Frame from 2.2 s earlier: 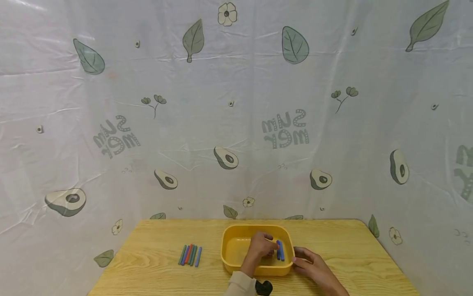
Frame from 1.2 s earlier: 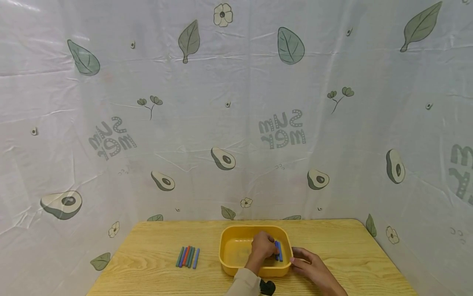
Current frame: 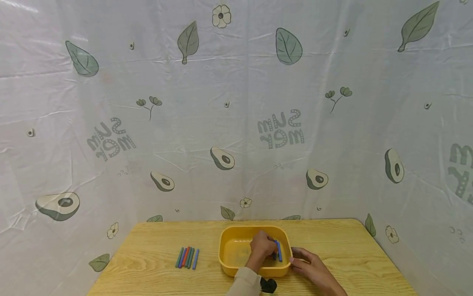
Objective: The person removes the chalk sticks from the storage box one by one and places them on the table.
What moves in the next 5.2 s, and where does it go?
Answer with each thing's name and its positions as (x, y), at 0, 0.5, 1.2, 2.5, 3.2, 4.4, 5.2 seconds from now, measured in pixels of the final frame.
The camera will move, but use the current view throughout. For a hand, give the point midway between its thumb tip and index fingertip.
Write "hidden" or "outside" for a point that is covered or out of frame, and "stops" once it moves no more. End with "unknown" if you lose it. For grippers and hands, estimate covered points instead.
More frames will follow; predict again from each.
dark blue chalk stick: (276, 250) (273, 247) (257, 240) (212, 234) (192, 241) (176, 256) (177, 256)
left hand: (280, 250) (277, 244) (263, 237) (216, 231) (196, 239) (180, 252) (180, 253)

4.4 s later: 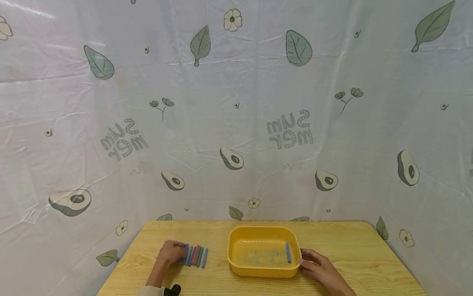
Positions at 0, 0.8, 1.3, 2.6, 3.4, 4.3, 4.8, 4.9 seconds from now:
left hand: (189, 251) (189, 252) (192, 243) (253, 228) (277, 235) (295, 247) (295, 252) (294, 251)

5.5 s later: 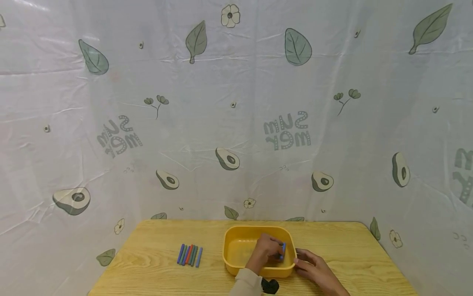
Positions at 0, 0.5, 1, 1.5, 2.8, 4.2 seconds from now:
light blue chalk stick: (283, 252) (273, 247) (258, 238) (242, 234) (199, 239) (175, 252)
left hand: (288, 249) (279, 244) (263, 236) (247, 232) (203, 238) (177, 249)

